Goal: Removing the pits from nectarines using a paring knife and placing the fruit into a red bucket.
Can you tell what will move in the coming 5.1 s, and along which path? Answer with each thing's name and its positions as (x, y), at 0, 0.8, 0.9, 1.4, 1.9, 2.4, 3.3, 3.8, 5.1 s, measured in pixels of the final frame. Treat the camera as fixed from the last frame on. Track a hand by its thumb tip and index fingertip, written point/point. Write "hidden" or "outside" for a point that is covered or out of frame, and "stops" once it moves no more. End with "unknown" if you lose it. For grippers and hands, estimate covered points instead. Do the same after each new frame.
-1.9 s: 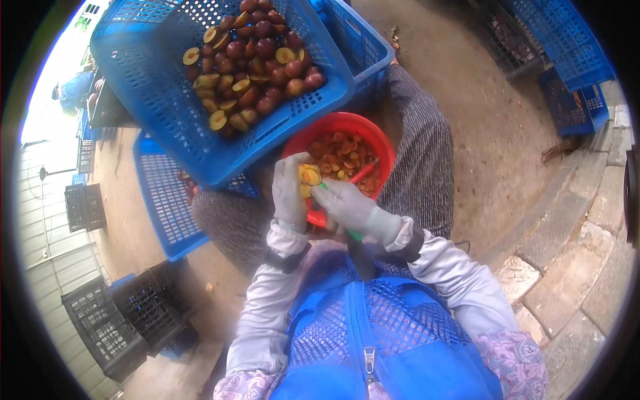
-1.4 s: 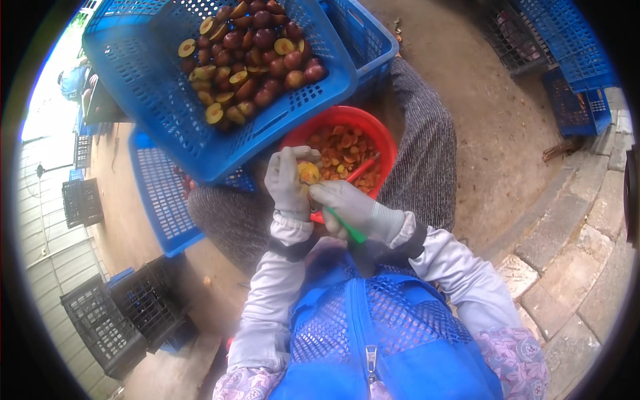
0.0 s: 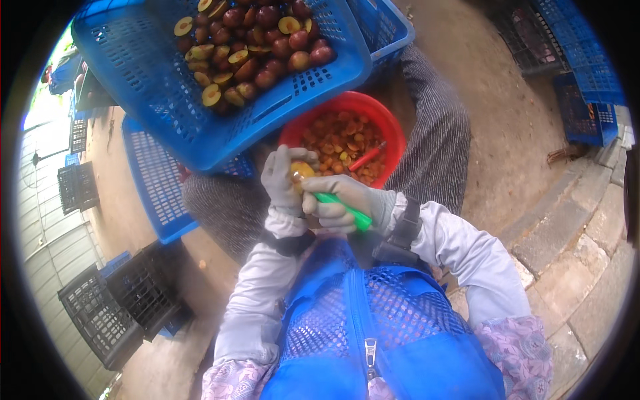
green-handled pitting tool: (332, 201) (335, 203) (338, 201) (332, 172) (324, 171) (334, 172) (329, 186) (325, 196) (326, 200)
nectarine half: hidden hidden hidden hidden hidden (302, 159) (307, 175) (307, 175) (295, 169)
left hand: (285, 147)/(305, 153) (287, 151)/(312, 156) (291, 146)/(313, 152) (137, 175)/(125, 165) (260, 71)/(251, 71) (308, 184)/(287, 119) (290, 166)/(309, 152) (295, 159)/(302, 157) (287, 149)/(308, 150)
right hand: (313, 184)/(313, 208) (315, 186)/(326, 209) (317, 182)/(326, 209) (332, 173)/(339, 169) (324, 170)/(329, 174) (323, 144)/(318, 157) (324, 189)/(323, 193) (318, 195)/(321, 212) (309, 184)/(315, 211)

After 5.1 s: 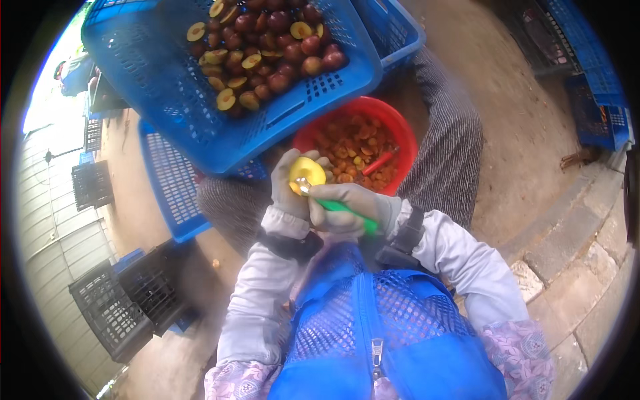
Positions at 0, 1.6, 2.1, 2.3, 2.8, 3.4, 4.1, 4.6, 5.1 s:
green-handled pitting tool: (335, 206) (351, 157) (333, 177) (341, 178) (339, 193) (351, 222) (341, 218) (337, 181) (344, 176)
nectarine half: hidden (238, 60) (308, 170) (317, 168) (321, 178) (327, 177) (315, 185) hidden hidden
nectarine half: (226, 99) (226, 99) (226, 99) (226, 99) (226, 99) (226, 99) (226, 99) (226, 99) (231, 85)
left hand: (297, 156)/(318, 157) (240, 61)/(244, 57) (313, 161)/(315, 138) (328, 171)/(319, 144) (313, 163)/(328, 158) (318, 154)/(335, 163) (306, 152)/(321, 165) (220, 119)/(226, 96) (242, 104)/(240, 89)
right hand: (319, 190)/(324, 217) (341, 160)/(343, 173) (328, 182)/(331, 186) (335, 183)/(341, 182) (332, 197)/(332, 203) (336, 195)/(335, 219) (327, 203)/(335, 236) (334, 184)/(344, 183) (340, 178)/(350, 184)

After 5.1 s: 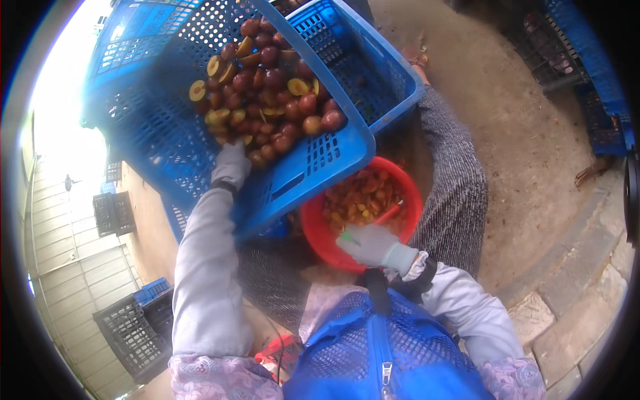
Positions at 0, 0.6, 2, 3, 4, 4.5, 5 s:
green-handled pitting tool: (348, 237) (337, 249) (359, 290) (352, 271) (351, 242) (338, 271) (351, 287)
nectarine half: (238, 143) (313, 227) (332, 243) (229, 246) hidden hidden hidden
nectarine half: hidden hidden hidden hidden (271, 194) (315, 256) (324, 255)
left hand: (250, 162)/(247, 146) (291, 218)/(320, 207) (327, 229)/(329, 228) (206, 241)/(221, 227) (260, 189)/(278, 169) (292, 248)/(315, 228) (306, 240)/(318, 230)
right hand: (344, 240)/(355, 242) (330, 257)/(336, 252) (340, 257)/(341, 275) (337, 265)/(343, 286) (339, 236)/(336, 242) (328, 272)/(335, 284) (335, 266)/(337, 277)

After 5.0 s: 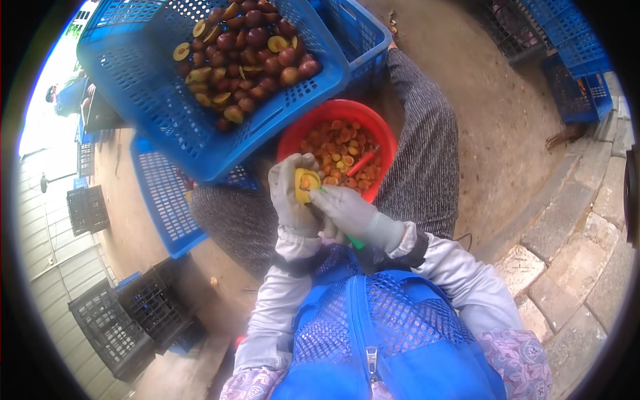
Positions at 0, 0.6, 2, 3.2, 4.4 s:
green-handled pitting tool: (336, 218) (332, 210) (336, 177) (315, 165) (337, 210)
nectarine half: (306, 185) (310, 184) (167, 193) hidden hidden
nectarine half: hidden hidden hidden (284, 148) (306, 169)
left hand: (288, 167)/(298, 161) (294, 164)/(308, 166) (165, 179)/(161, 168) (256, 133)/(291, 128) (300, 148)/(311, 150)
right hand: (318, 192)/(320, 210) (318, 195)/(320, 217) (333, 180)/(346, 187) (307, 166)/(303, 174) (316, 185)/(317, 210)

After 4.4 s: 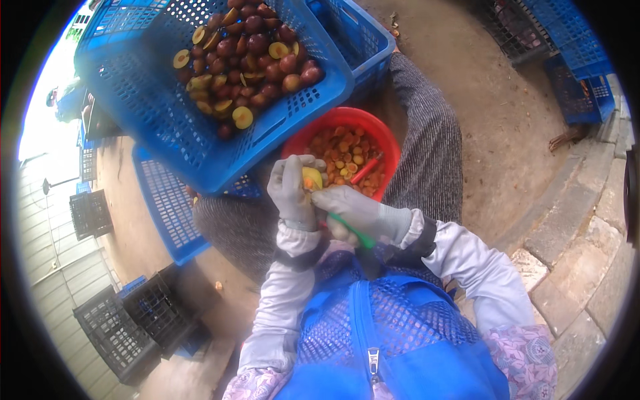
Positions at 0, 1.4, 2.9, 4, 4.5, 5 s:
green-handled pitting tool: (342, 221) (325, 189) (335, 184) (345, 219) (360, 238) (350, 219)
nectarine half: (242, 117) (239, 125) (289, 176) (314, 190) (316, 187) (324, 189)
left hand: (304, 160)/(316, 161) (243, 122)/(238, 123) (270, 168)/(293, 152) (293, 173)/(310, 162) (316, 172)/(314, 162) (314, 167)/(317, 161)
right hand: (322, 197)/(322, 221) (324, 189)/(336, 194) (324, 170)/(321, 171) (332, 195)/(334, 211) (333, 196)/(331, 217) (334, 193)/(334, 225)

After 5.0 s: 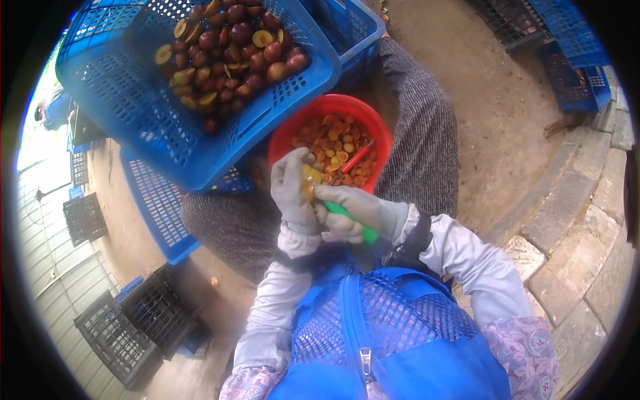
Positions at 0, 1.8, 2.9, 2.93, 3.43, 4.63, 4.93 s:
green-handled pitting tool: (340, 212) (339, 186) (336, 213) (336, 214) (335, 184) (325, 171) (320, 144)
nectarine half: (311, 182) (307, 167) (300, 187) (300, 188) (253, 182) hidden hidden
nectarine half: hidden hidden hidden hidden hidden (233, 66) (241, 120)
left hand: (300, 159)/(303, 152) (295, 148)/(312, 150) (294, 170)/(313, 171) (288, 169)/(311, 169) (225, 168)/(252, 154) (232, 59)/(236, 53) (246, 113)/(250, 97)
right hand: (322, 186)/(323, 219) (313, 170)/(326, 196) (311, 201)/(327, 231) (310, 204)/(327, 233) (342, 188)/(350, 181) (323, 178)/(331, 179) (323, 148)/(318, 162)

